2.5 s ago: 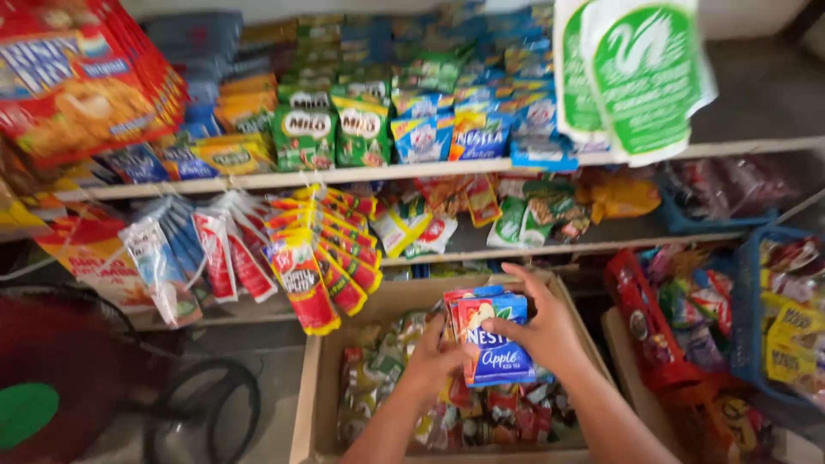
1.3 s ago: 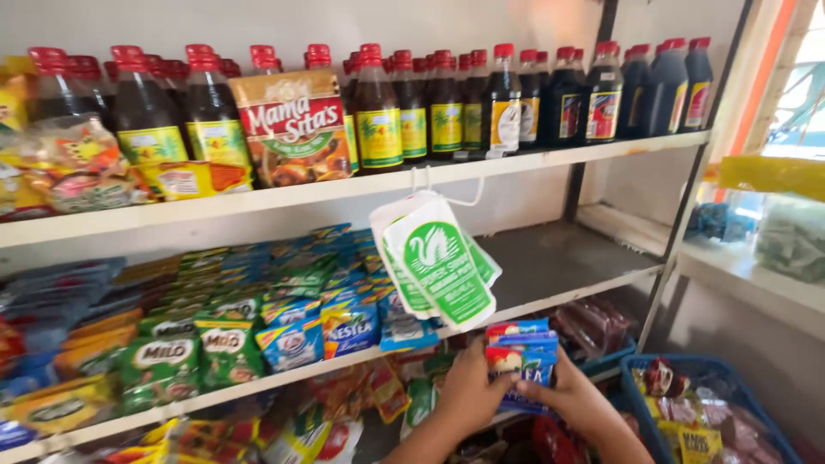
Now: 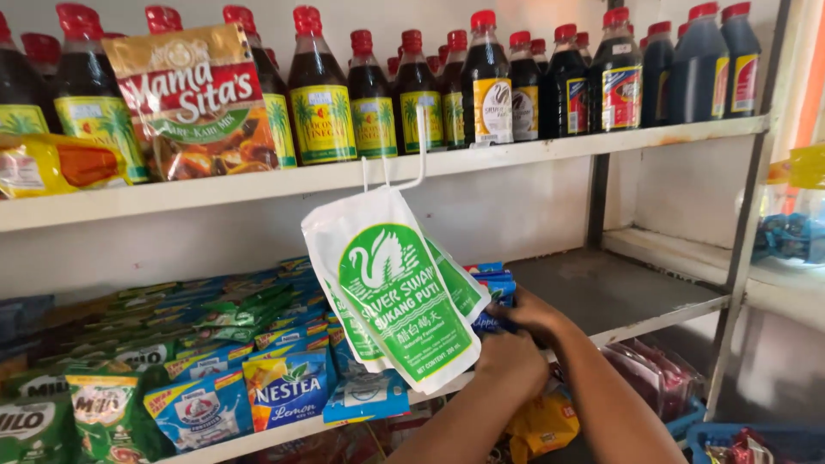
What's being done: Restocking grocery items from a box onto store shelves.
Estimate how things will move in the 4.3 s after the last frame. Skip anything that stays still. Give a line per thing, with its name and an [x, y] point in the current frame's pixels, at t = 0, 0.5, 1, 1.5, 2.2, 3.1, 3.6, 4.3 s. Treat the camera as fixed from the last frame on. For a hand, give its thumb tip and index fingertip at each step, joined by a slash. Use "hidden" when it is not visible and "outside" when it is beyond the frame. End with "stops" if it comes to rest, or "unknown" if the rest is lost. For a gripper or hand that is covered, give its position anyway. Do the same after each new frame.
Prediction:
stack of Nestea Apple sachets: [491, 294] [480, 279] [469, 286] [474, 274] stops
green and white Silver Swan pouches on a hook: [391, 286] [391, 286] [391, 286] [391, 286] [410, 307] [399, 303] outside outside
left hand: [533, 372]/[522, 353] [533, 365]/[526, 356] [527, 354]/[523, 346] [560, 348]/[554, 343] [337, 305]/[293, 254] [341, 250]/[295, 214] outside outside
right hand: [486, 308]/[488, 285] [483, 301]/[479, 287] [476, 301]/[479, 295] [528, 258]/[525, 269] [409, 202]/[402, 241] [394, 206]/[397, 222] outside outside

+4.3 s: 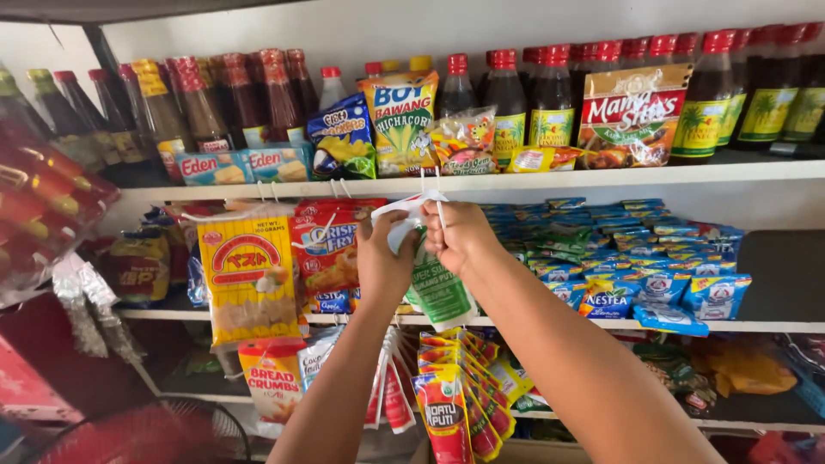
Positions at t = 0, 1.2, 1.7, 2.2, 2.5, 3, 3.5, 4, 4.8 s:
green and white Silver Swan pouches on a hook: [433, 267] [432, 262] [433, 247] [394, 258] stops
Nestea Lemon sachets: [608, 296] [608, 296] [608, 296] [608, 296] [630, 283] [646, 287] [675, 320] [773, 307] [783, 252]
left hand: [414, 235]/[401, 214] [417, 245]/[408, 210] [475, 284]/[458, 266] [611, 313]/[617, 296] [617, 286]/[623, 265] [621, 279]/[625, 269] [659, 311]/[665, 304] [745, 307]/[745, 276] [800, 298]/[764, 263]
right hand: [425, 202]/[428, 213] [428, 202]/[423, 214] [504, 242]/[494, 246] [632, 306]/[625, 311] [654, 321]/[655, 319] [674, 322]/[666, 297] [683, 343]/[671, 317] [772, 327]/[761, 313] [787, 260]/[779, 254]

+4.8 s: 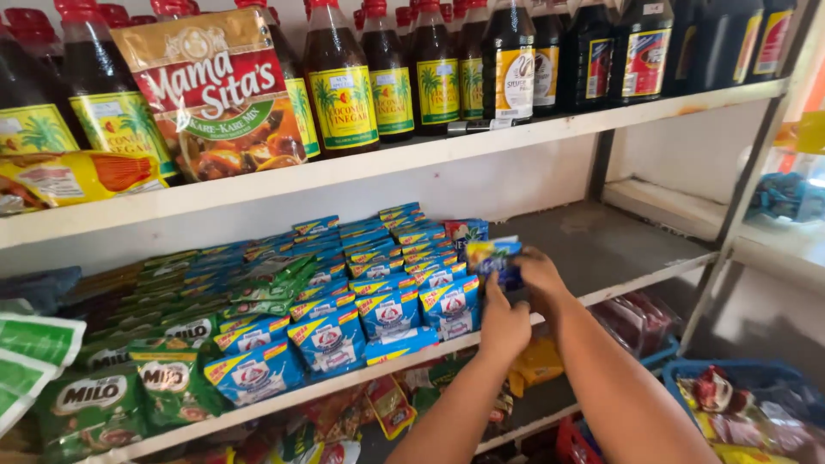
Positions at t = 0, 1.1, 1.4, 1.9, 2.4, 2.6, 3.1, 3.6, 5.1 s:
Nestea Lemon sachets: [495, 262] [463, 244] [464, 244] [454, 240] [465, 238] [465, 238] hidden hidden hidden
left hand: [520, 303]/[491, 269] [510, 257]/[469, 248] [513, 259]/[472, 255] [504, 259]/[466, 260] [509, 268]/[504, 252] [539, 313]/[534, 292] outside outside [340, 442]/[308, 415]
right hand: [513, 259]/[508, 254] [475, 249]/[481, 238] [482, 261]/[485, 244] [469, 260]/[470, 238] [517, 259]/[512, 252] [552, 297]/[547, 295] outside outside outside

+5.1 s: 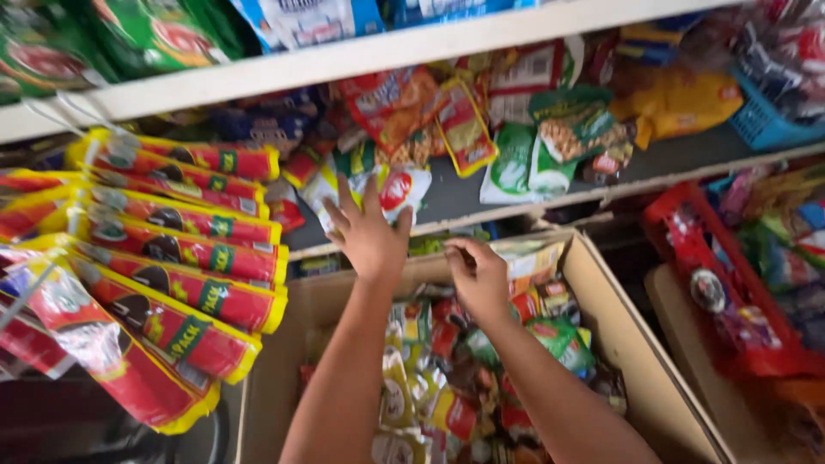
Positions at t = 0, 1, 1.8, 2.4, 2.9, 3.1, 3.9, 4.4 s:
yellow and white pouch: [338, 193] [369, 187] [385, 188] [427, 288] [453, 407] [446, 417] [479, 451] [479, 451]
red and yellow Datu Puti pouch: [307, 161] [322, 135] [347, 144] [385, 244] [430, 359] [415, 390] [443, 394] [439, 387]
white wire hook: hidden hidden hidden hidden hidden hidden [490, 343] [470, 343]
left hand: [409, 211]/[372, 177] [346, 169]/[311, 156] [368, 187]/[341, 167] [395, 288]/[382, 283] [426, 400]/[418, 394] [420, 410]/[414, 392] [429, 402]/[433, 396] [431, 394]/[432, 386]
right hand: [450, 251]/[450, 243] [382, 174]/[410, 144] [419, 176]/[420, 165] [455, 268]/[455, 258] [479, 389]/[482, 382] [472, 405]/[475, 397] [494, 402]/[493, 392] [501, 346]/[495, 337]

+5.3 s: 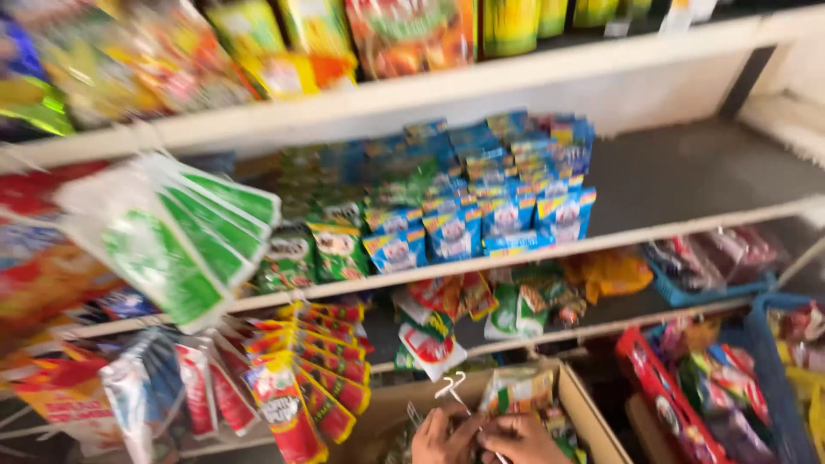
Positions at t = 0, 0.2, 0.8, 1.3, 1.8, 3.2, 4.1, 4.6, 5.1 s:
red and yellow Datu Puti pouch: hidden hidden hidden hidden hidden outside [488, 460] [489, 449] [489, 449]
white wire hook: [462, 400] [470, 379] [400, 163] [393, 113] [389, 117] hidden hidden hidden hidden
left hand: [472, 431]/[480, 414] [455, 379]/[468, 360] [390, 168]/[401, 139] [381, 148]/[389, 119] [379, 144]/[378, 116] outside outside outside outside
right hand: [488, 439]/[484, 438] [478, 377]/[475, 385] [409, 200]/[403, 161] [400, 141]/[392, 121] [402, 155]/[405, 126] outside outside outside outside

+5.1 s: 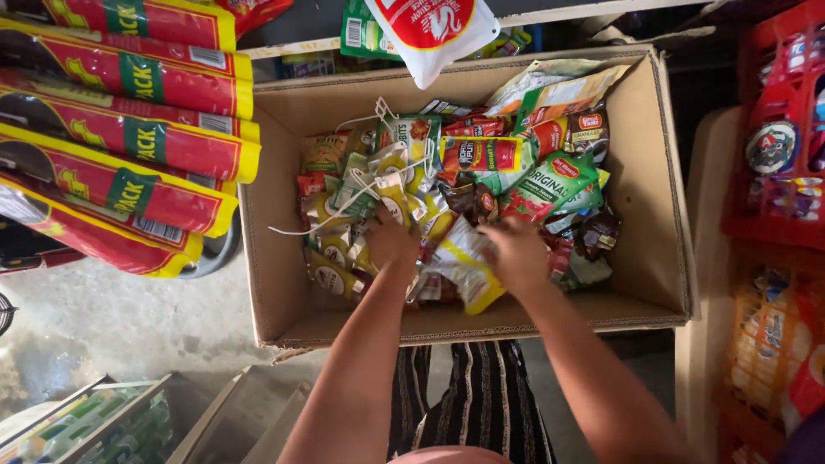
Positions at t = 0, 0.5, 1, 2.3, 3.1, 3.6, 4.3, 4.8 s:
yellow and white pouch: [467, 267] [477, 295] stops
yellow Silver Swan Patis pouch: [393, 206] [425, 250] [448, 260] hidden hidden hidden hidden hidden
left hand: [419, 228]/[376, 205] [404, 222]/[422, 229] [420, 202]/[426, 189] unknown
right hand: [485, 250]/[481, 226] [424, 276]/[418, 237] [472, 176]/[476, 165] unknown

